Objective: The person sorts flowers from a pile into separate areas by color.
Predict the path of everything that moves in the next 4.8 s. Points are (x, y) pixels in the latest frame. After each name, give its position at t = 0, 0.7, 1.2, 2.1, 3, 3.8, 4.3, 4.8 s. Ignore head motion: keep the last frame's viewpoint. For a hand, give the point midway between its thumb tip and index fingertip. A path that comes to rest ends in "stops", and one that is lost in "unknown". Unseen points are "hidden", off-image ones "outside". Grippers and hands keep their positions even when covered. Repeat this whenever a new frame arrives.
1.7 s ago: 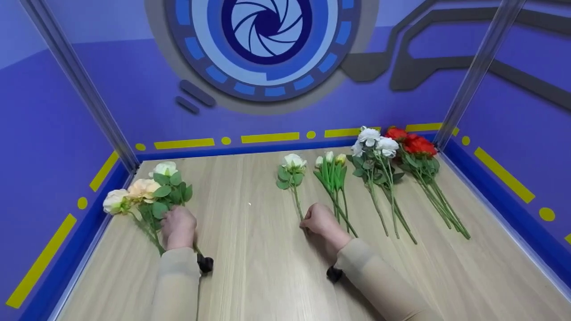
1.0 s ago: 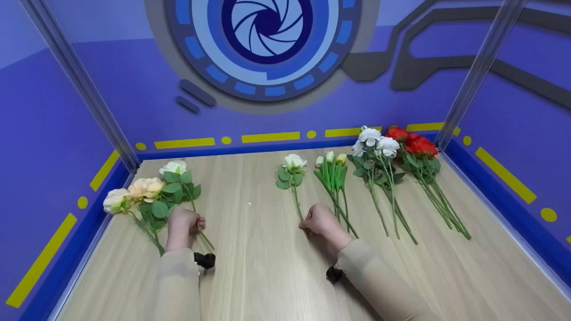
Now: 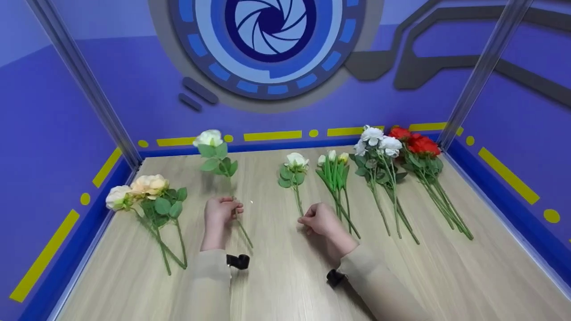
white rose with leafy stem: (226, 177) (278, 181) (288, 175) (308, 180) stops
yellow-peach rose: (170, 210) (170, 210) (170, 210) (171, 211) (183, 210) (191, 203) (206, 188) (230, 181)
left hand: (240, 203) (288, 207) (274, 200) (179, 224) (190, 230) (199, 219) (216, 204) (241, 198)
right hand: (305, 224) (286, 231) (295, 224) (312, 220) (313, 224) (313, 225) (313, 222) (298, 224)

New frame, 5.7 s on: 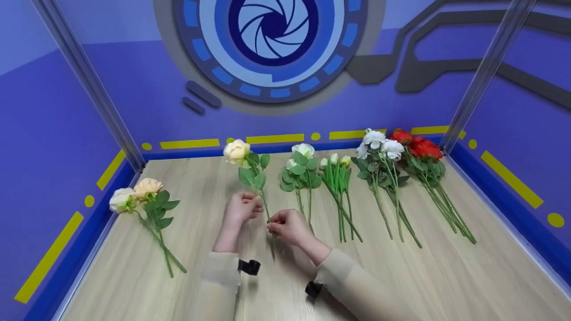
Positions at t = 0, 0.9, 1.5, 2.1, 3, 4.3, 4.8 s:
pale cream rose: (148, 226) (148, 226) (147, 225) (169, 216) (181, 199) (254, 189) (268, 191)
peach rose with dark leaves: (159, 223) (159, 223) (159, 223) (179, 213) (188, 209) stops
left hand: (260, 201) (158, 225) (153, 230) (179, 230) (194, 210) (234, 199) (189, 218)

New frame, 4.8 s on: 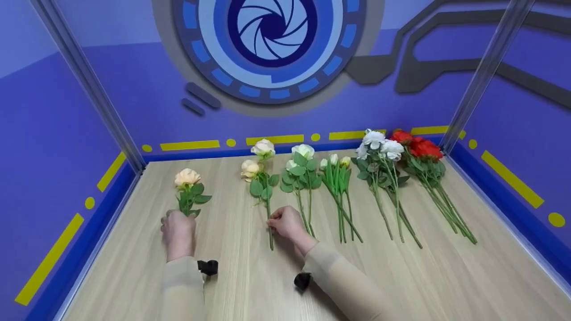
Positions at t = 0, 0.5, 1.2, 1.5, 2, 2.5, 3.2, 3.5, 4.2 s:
peach rose with dark leaves: (187, 210) (188, 212) (192, 212) (196, 211) (204, 199) (227, 186) (259, 186) (264, 188) (267, 193)
left hand: (189, 220) (191, 230) (197, 233) (201, 230) (211, 214) (235, 200) (263, 196) (268, 200) (269, 209)
right hand: (272, 224) (273, 227) (274, 228) (275, 227) (272, 225) (253, 230) (266, 227) (270, 227) (272, 231)

